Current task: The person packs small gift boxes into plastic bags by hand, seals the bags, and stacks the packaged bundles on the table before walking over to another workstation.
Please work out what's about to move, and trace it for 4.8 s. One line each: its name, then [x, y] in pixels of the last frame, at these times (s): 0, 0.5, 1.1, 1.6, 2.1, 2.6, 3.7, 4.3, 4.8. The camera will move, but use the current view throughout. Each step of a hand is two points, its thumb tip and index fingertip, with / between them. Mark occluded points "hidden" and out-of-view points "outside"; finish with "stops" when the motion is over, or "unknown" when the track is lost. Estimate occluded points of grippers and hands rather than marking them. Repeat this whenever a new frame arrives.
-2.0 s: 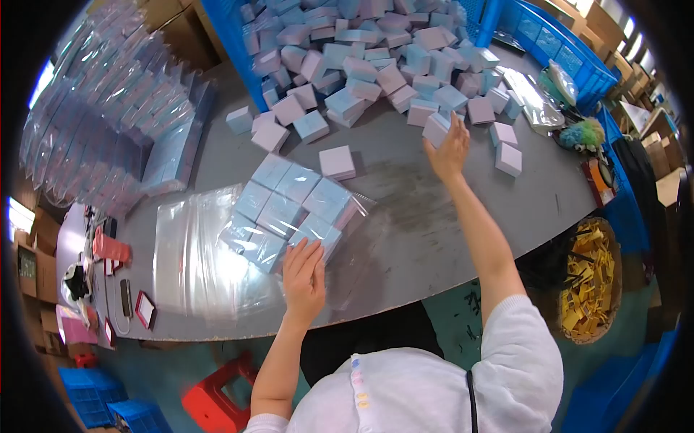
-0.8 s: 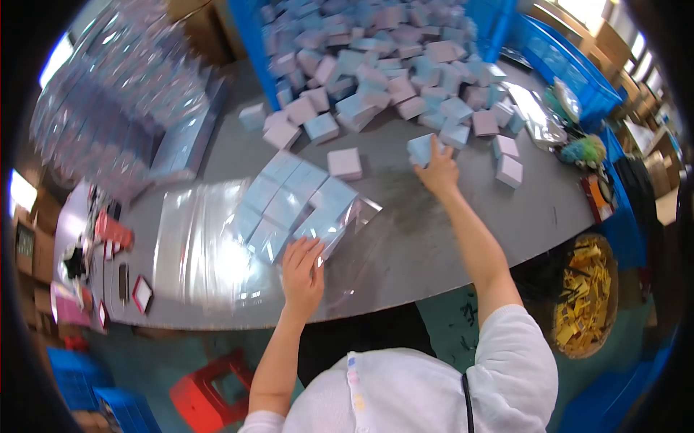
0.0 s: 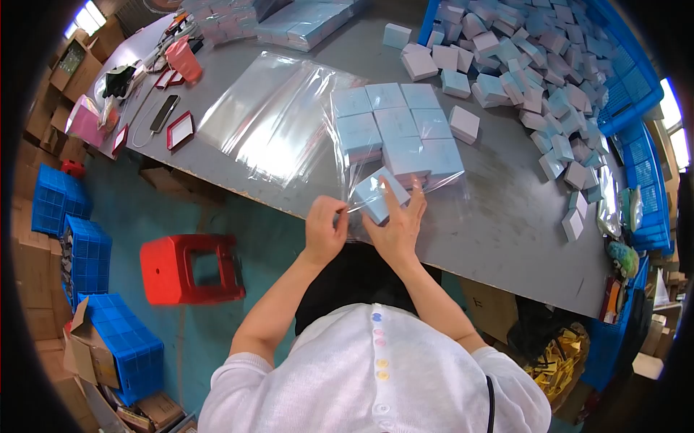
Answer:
clear plastic bag of gift boxes: [396, 135] [395, 134] [390, 129] [389, 136] [383, 138] [386, 135] [388, 118] [298, 2] [294, 5]
pair of blue-pink gift boxes: [381, 195] [367, 160] [353, 158] [351, 158] [351, 158] [352, 158] [357, 150] hidden hidden
left hand: [347, 209]/[344, 208] [352, 207]/[352, 201] [405, 220]/[412, 202] [400, 228]/[405, 223] [253, 296]/[254, 288] [329, 203]/[338, 202] [344, 144]/[335, 128] [284, 22]/[271, 31] [334, 71]/[329, 65]
right hand: [373, 215]/[387, 178] [380, 219]/[372, 190] [392, 203]/[399, 188] [402, 125]/[408, 121] [428, 123]/[427, 111] [461, 195]/[453, 193] [449, 142]/[445, 139] [427, 165]/[436, 149] [416, 68]/[427, 45]

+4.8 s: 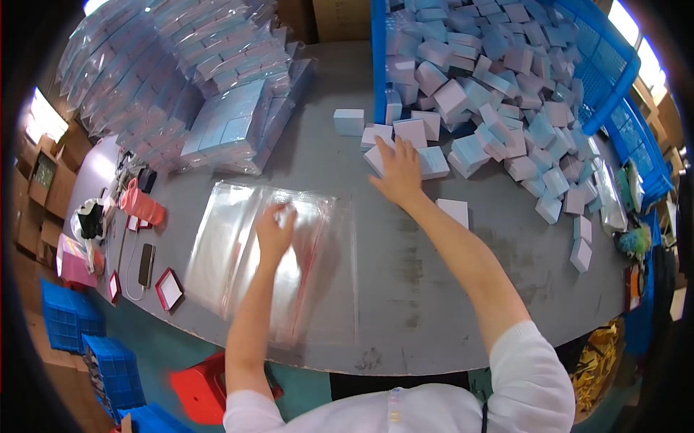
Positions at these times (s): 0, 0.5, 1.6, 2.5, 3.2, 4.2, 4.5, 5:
clear plastic bag: [309, 265] [304, 270] [343, 294] [400, 274] [376, 271] [391, 277] [398, 289] [378, 268]
pair of blue-pink gift boxes: [432, 162] [423, 159] [391, 309] [404, 245] [433, 227] stops
pair of blue-pink gift boxes: hidden hidden hidden hidden hidden [490, 259] [409, 283] [344, 272]
left hand: [295, 211]/[287, 202] [312, 281]/[306, 285] [348, 299]/[348, 299] [361, 311]/[367, 316] [323, 306]/[322, 302] [392, 323]/[389, 323] [396, 351]/[396, 349] [353, 324]/[355, 324]
right hand: [382, 173]/[386, 141] [418, 171]/[432, 150] [400, 319]/[398, 281] [397, 265]/[419, 229] [461, 295]/[443, 283] [507, 295]/[496, 239] [411, 323]/[401, 295] [345, 296]/[346, 261]

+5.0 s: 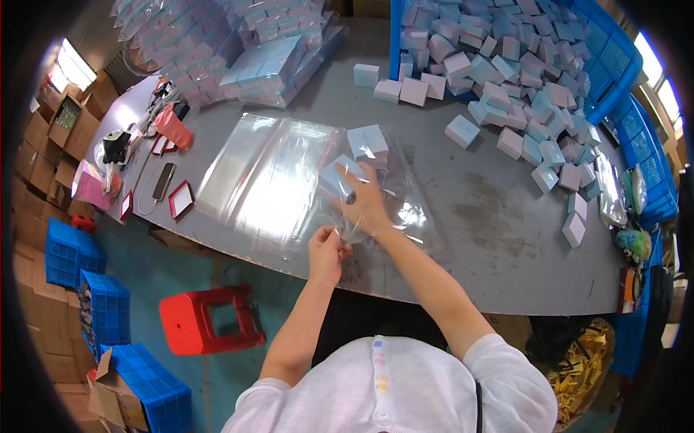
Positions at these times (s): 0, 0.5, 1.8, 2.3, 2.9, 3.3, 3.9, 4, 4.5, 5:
clear plastic bag: [374, 192] [413, 200] [435, 195] [419, 208] [412, 218] [409, 214] [417, 194] [421, 194] [435, 191] [433, 199]
pair of blue-pink gift boxes: [342, 179] [381, 163] [399, 154] stops
pair of blue-pink gift boxes: hidden hidden [511, 135] [469, 274] [411, 236] [370, 193] [372, 158] stops
pair of blue-pink gift boxes: hidden hidden hidden hidden hidden hidden [554, 174] [554, 174] [586, 225] [432, 239]
left hand: [342, 228]/[343, 230] [377, 244]/[371, 239] [430, 259]/[435, 227] [407, 252]/[413, 242] [412, 264]/[404, 233] [379, 271]/[381, 269] [372, 244]/[373, 241] [377, 243]/[377, 232] [404, 253]/[414, 218] [406, 229]/[413, 217]
right hand: [339, 201]/[345, 166] [380, 188]/[402, 153] [506, 149]/[508, 124] [492, 284]/[471, 244] [407, 263]/[408, 228] [364, 212]/[377, 179] [455, 241]/[442, 217] [520, 198]/[525, 180] [574, 226]/[594, 220] [429, 265]/[437, 221]

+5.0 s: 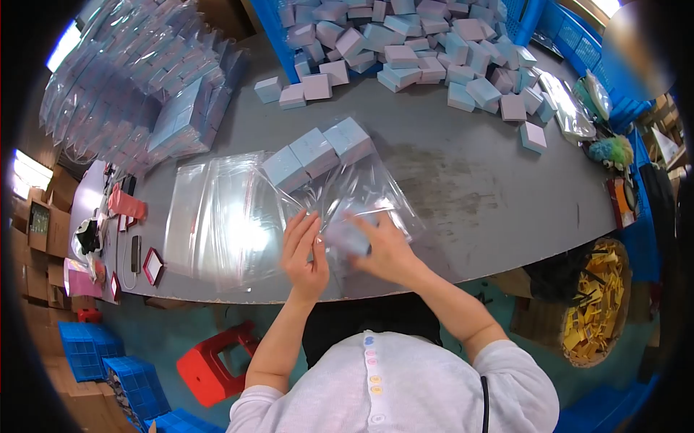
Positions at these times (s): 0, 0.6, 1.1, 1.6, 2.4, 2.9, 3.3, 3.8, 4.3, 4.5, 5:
clear plastic bag: [338, 195] [354, 175] [359, 169] [339, 186] [361, 170] [343, 178] [330, 193] [337, 183] [346, 174] [349, 176] [357, 173]
pair of blue-pink gift boxes: [348, 236] [358, 151] stops
pair of blue-pink gift boxes: [484, 93] [484, 93] [513, 99] [345, 204] [325, 167] stops
pair of blue-pink gift boxes: [461, 97] [461, 97] [461, 97] [461, 97] [447, 83] [409, 227] [327, 219] [296, 188] stops
pair of blue-pink gift boxes: hidden hidden hidden [516, 106] [516, 106] [516, 106] [516, 106] [516, 106] [513, 102] [504, 102] [514, 132]
left hand: [321, 235]/[323, 221] [332, 228]/[338, 217] [331, 214]/[336, 206] [344, 229]/[347, 216] [358, 223]/[364, 215] [339, 235]/[343, 224] [325, 246]/[324, 236] [333, 247]/[328, 247] [330, 247]/[329, 244] [331, 243]/[330, 239] [354, 224]/[359, 203]
right hand: [365, 259]/[355, 214] [477, 110]/[487, 88] [507, 110]/[516, 88] [350, 232]/[342, 194] [447, 94]/[456, 73] [428, 234]/[408, 191] [330, 245]/[314, 215] [332, 245]/[328, 208] [507, 112]/[514, 95] [508, 113]/[514, 93] [510, 148]/[518, 120]

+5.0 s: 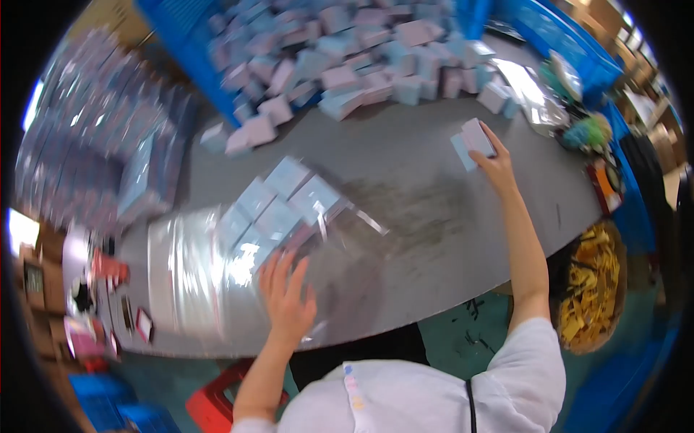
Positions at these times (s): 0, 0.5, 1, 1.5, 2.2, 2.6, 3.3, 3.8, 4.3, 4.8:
clear plastic bag: [298, 233] [282, 233] [290, 219] [293, 216] [273, 225] [259, 238] [260, 243] [258, 248] [254, 264] [266, 253]
pair of blue-pink gift boxes: [473, 144] [319, 226] [313, 234] stops
pair of blue-pink gift boxes: hidden hidden hidden hidden [421, 169] [337, 195] [336, 190] [339, 187] [315, 295] [290, 259]
left hand: [305, 284]/[304, 265] [314, 273]/[313, 261] [315, 275]/[318, 264] [319, 268]/[320, 258] [289, 276]/[291, 265] [274, 283]/[273, 273] [271, 292]/[268, 280] [261, 289]/[257, 278] [282, 300]/[280, 292] [302, 300]/[301, 291]
right hand: [470, 165]/[476, 131] [335, 253]/[334, 223] [517, 77]/[523, 79] [425, 82]/[438, 87] [419, 187]/[434, 158] [355, 215]/[328, 189] [353, 210]/[320, 182] [355, 205]/[321, 175] [313, 316]/[298, 284] [361, 274]/[356, 251]

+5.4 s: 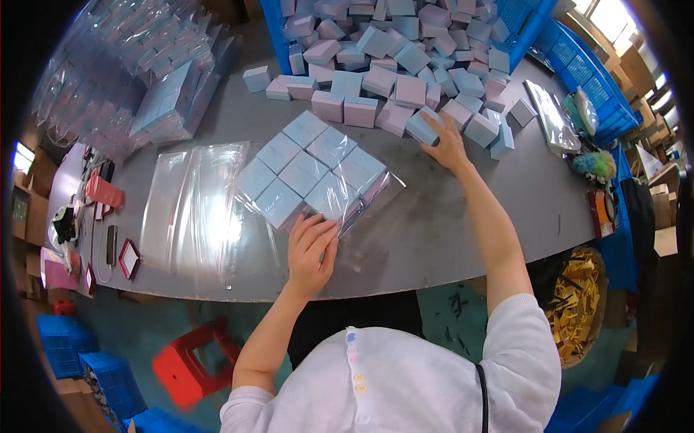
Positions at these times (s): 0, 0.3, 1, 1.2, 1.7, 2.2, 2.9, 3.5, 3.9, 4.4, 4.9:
clear plastic bag: [314, 179] [299, 199] [297, 210] [297, 206] [302, 188] [294, 192] [289, 199] [287, 199] [280, 204] [281, 190] [283, 178]
pair of blue-pink gift boxes: [255, 178] [255, 178] [255, 178] [255, 178] [255, 178] [255, 178] [255, 178] [255, 178] [255, 178] [233, 169] [234, 160]
pair of blue-pink gift boxes: [304, 173] [304, 173] [304, 173] [304, 173] [304, 173] [304, 173] [304, 173] [304, 173] [304, 173] [285, 167] [288, 166]
pair of blue-pink gift boxes: [279, 204] [279, 204] [279, 204] [279, 204] [279, 204] [279, 204] [279, 204] [279, 204] [279, 204] [248, 185] [252, 185]
pair of blue-pink gift boxes: [360, 172] [360, 172] [360, 172] [360, 172] [360, 172] [360, 172] [360, 172] [360, 172] [360, 172] [336, 186] [338, 184]
pair of blue-pink gift boxes: [332, 197] [332, 197] [332, 197] [332, 197] [332, 197] [332, 197] [332, 197] [332, 197] [332, 197] [298, 203] [302, 201]
pair of blue-pink gift boxes: [425, 127] [392, 226] [285, 260] [252, 238] [252, 238] [252, 238] [252, 238] [252, 238] [252, 238] [247, 233] [252, 220]
left hand: [335, 240]/[339, 229] [300, 252]/[302, 243] [297, 273]/[291, 275] [297, 271]/[291, 273] [358, 259]/[354, 242] [334, 271]/[337, 252] [331, 268]/[333, 263] [243, 345]/[235, 331] [255, 279]/[270, 266] [243, 249]/[238, 252] [241, 229]/[246, 240]
right hand: [427, 144]/[427, 114] [408, 244]/[402, 206] [311, 270]/[305, 235] [326, 278]/[316, 253] [344, 237]/[338, 221] [319, 242]/[339, 227] [295, 183]/[302, 173] [299, 202]/[291, 177] [366, 214]/[342, 221] [371, 179]/[369, 183] [354, 173]/[357, 187]

